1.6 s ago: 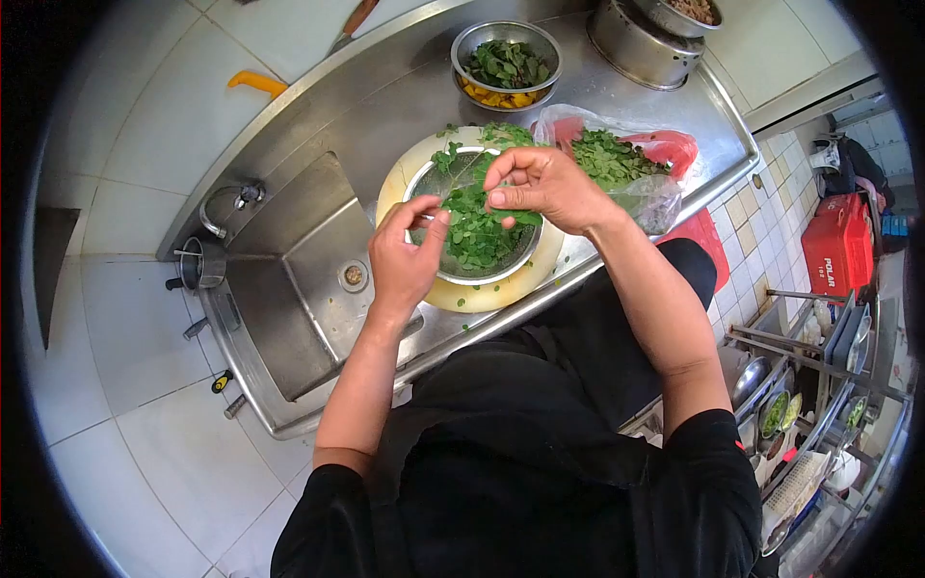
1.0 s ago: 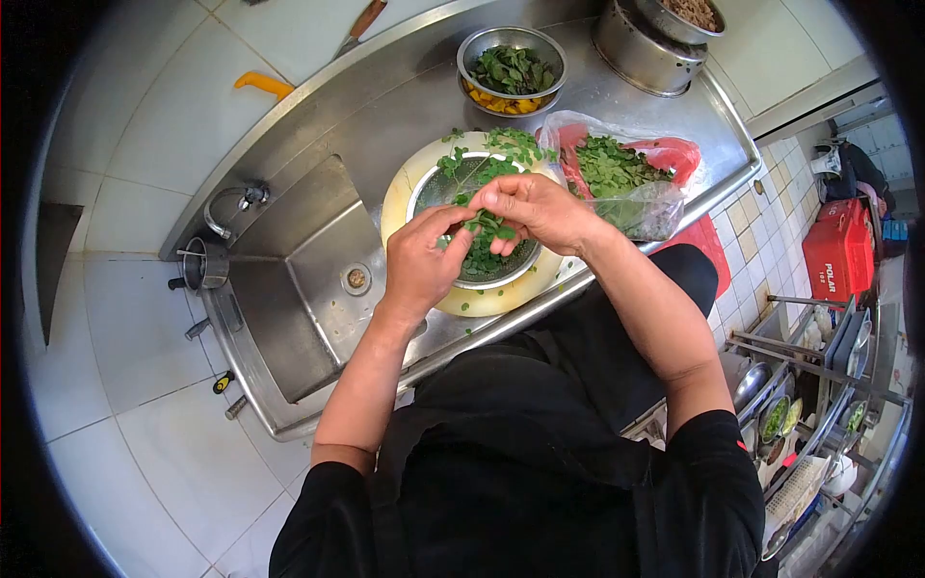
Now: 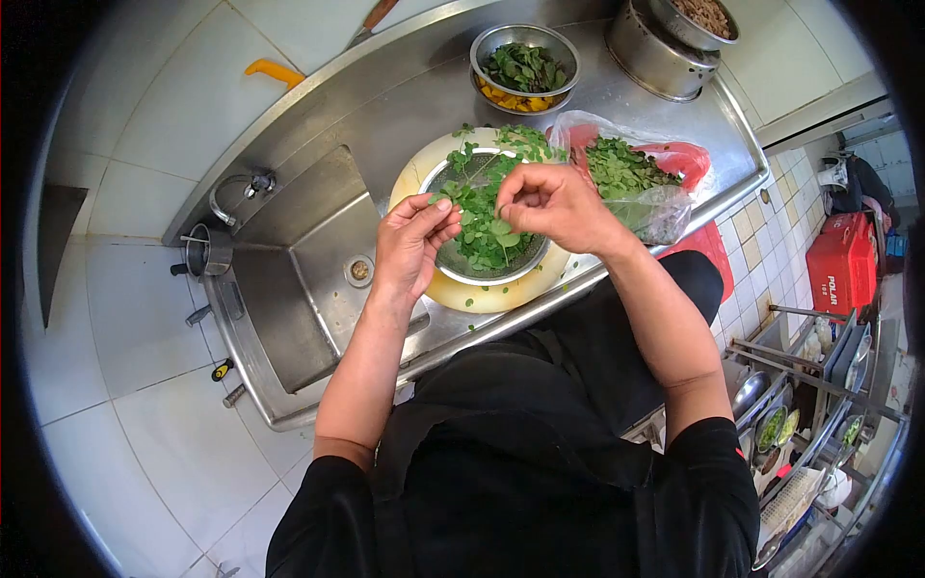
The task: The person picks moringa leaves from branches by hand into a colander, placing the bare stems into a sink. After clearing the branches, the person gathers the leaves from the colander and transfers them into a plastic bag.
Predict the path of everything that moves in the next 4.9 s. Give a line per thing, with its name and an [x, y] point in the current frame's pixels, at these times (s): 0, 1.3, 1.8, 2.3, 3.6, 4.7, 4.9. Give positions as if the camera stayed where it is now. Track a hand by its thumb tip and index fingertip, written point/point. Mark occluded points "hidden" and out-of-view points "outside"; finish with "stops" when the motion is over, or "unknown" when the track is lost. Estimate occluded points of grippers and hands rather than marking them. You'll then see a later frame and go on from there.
small moringa sprig: [484, 218] [482, 216] [494, 201] [498, 193] [501, 189] [511, 175] [502, 185]
left hand: [443, 204]/[441, 199] [471, 226]/[475, 223] [476, 228]/[483, 211] [468, 223]/[473, 211] [491, 203]/[483, 190] [486, 186]/[491, 168] [511, 195]/[511, 177]
right hand: [507, 213]/[504, 208] [500, 226]/[485, 213] [518, 189]/[509, 181] [529, 180]/[520, 172] [520, 182]/[514, 172] [531, 176]/[525, 166] [522, 184]/[515, 175]

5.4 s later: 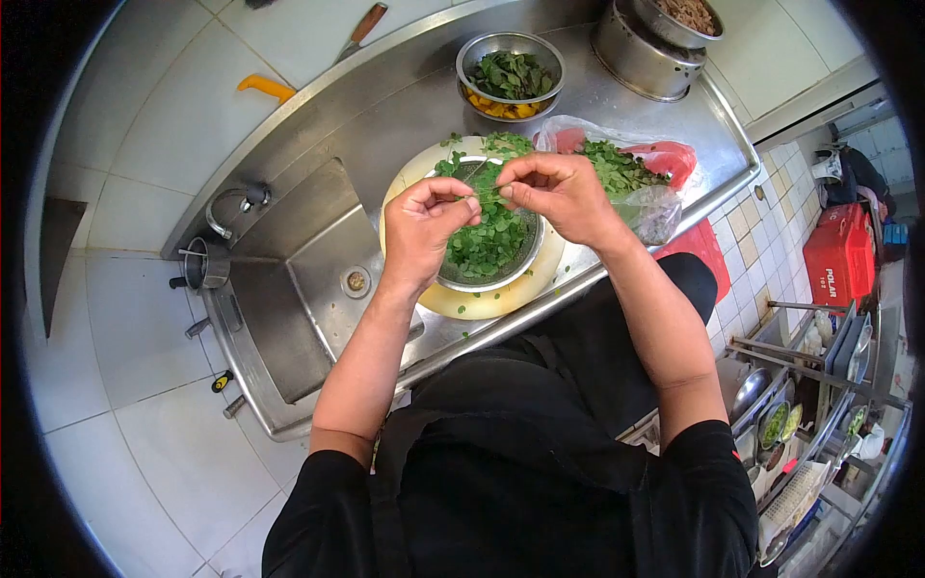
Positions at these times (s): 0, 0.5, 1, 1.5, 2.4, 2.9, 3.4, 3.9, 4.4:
left hand: [473, 203]/[469, 191] [475, 227]/[476, 203] [500, 211]/[498, 178] [487, 198]/[487, 189] [480, 206]/[483, 197] [362, 346]/[360, 347] [337, 459]/[329, 448] [425, 221]/[419, 214] [447, 176]/[445, 173]
right hand: [510, 189]/[502, 182] [518, 187]/[510, 179] [516, 187]/[508, 181] [515, 191]/[508, 182] [502, 206]/[494, 197] [511, 216]/[497, 212] [513, 208]/[510, 208] [523, 214]/[526, 211] [538, 180]/[544, 169]

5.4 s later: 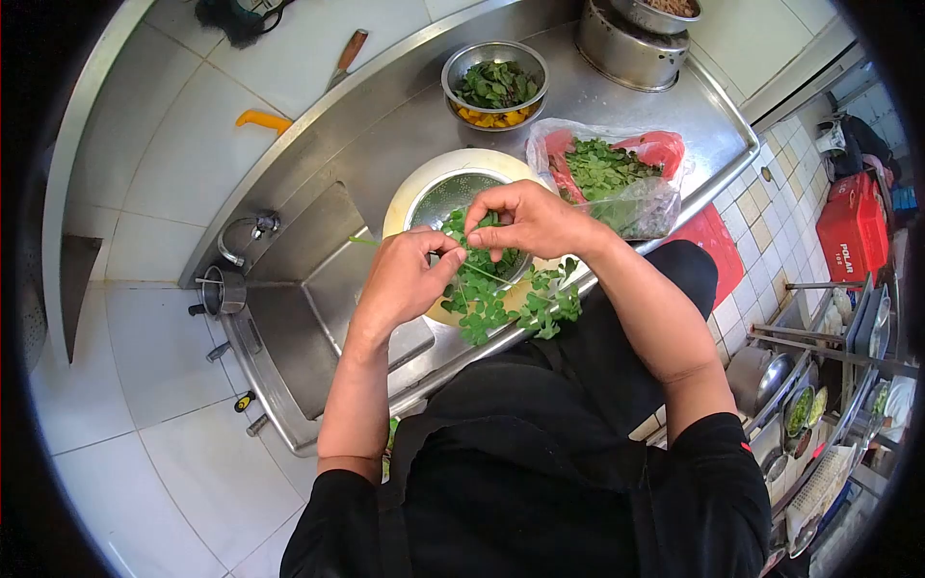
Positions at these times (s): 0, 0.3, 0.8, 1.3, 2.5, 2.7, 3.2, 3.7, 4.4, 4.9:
leafy moringa branch: [506, 299] [498, 317] [460, 333] [448, 345] [491, 164] stops
small moringa sprig: hidden hidden [502, 212] [507, 209] [480, 208] [477, 219] [485, 229] hidden hidden hidden
left hand: [463, 257]/[458, 253] [455, 266]/[451, 262] [412, 278]/[412, 272] [395, 293]/[394, 288] [479, 209]/[474, 196] [472, 218]/[470, 211] [390, 358]/[384, 365] [365, 388]/[352, 376] [448, 194]/[445, 185] [457, 200]/[461, 196]
right hand: [475, 243]/[472, 234] [482, 244]/[481, 242] [494, 227]/[492, 224] [495, 226]/[492, 224] [488, 197]/[484, 198] [483, 206]/[481, 206] [482, 221]/[479, 222] [483, 193]/[475, 220] [503, 215]/[497, 209] [512, 207]/[517, 199]

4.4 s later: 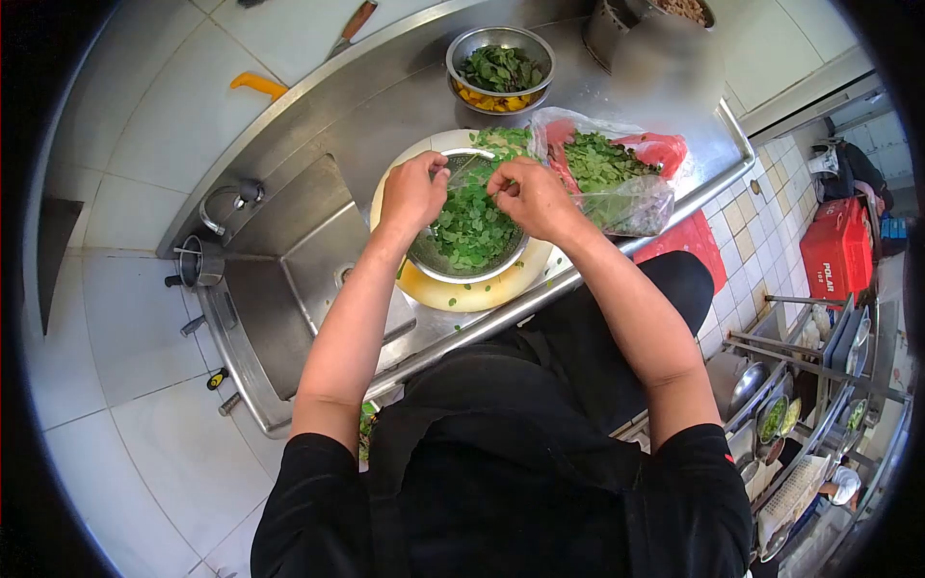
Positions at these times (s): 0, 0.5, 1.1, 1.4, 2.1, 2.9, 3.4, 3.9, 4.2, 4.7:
leafy moringa branch: [496, 146] [493, 150] [514, 131] [515, 135] [482, 131] [440, 131] [476, 154] stops
small moringa sprig: hidden hidden hidden hidden hidden [492, 198] [499, 181] [481, 192] [478, 197] [463, 191]
left hand: [446, 171]/[443, 162] [454, 179]/[457, 176] [455, 195]/[456, 181] [462, 202]/[458, 191] [451, 202]/[445, 193] [413, 204]/[411, 197] [444, 196]/[444, 189] [465, 194]/[465, 162] [468, 201]/[468, 180] [457, 197]/[458, 189]
right hand: [501, 197]/[496, 191] [510, 190]/[516, 184] [461, 224]/[461, 182] [465, 211]/[466, 201] [470, 205]/[471, 207] [484, 203]/[484, 201] [494, 178]/[487, 173] [504, 141]/[475, 172] [508, 133]/[466, 180] [473, 197]/[468, 178]

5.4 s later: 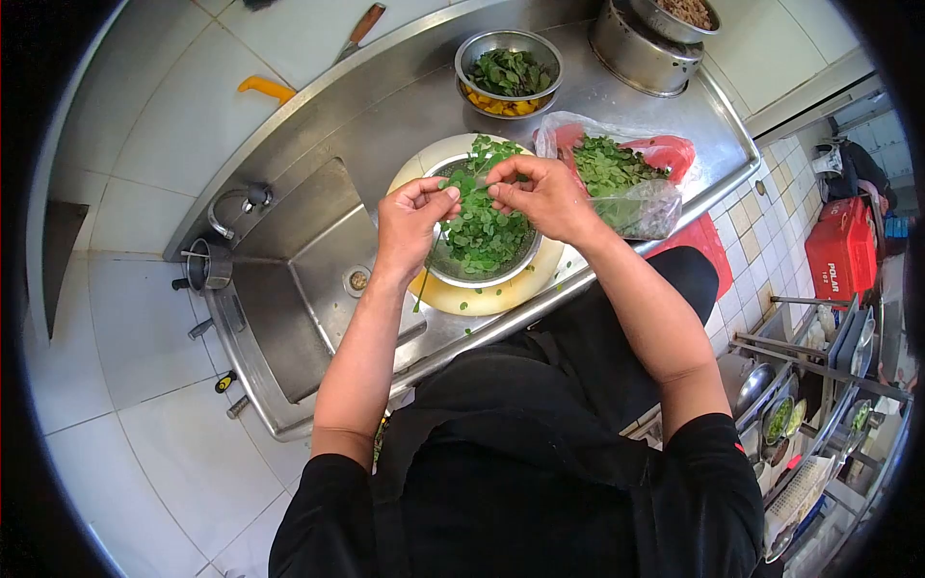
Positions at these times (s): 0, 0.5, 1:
small moringa sprig: [467, 188] [475, 197] [479, 203]
left hand: [454, 191]/[452, 183] [468, 202]/[469, 191] [473, 213]/[472, 201]

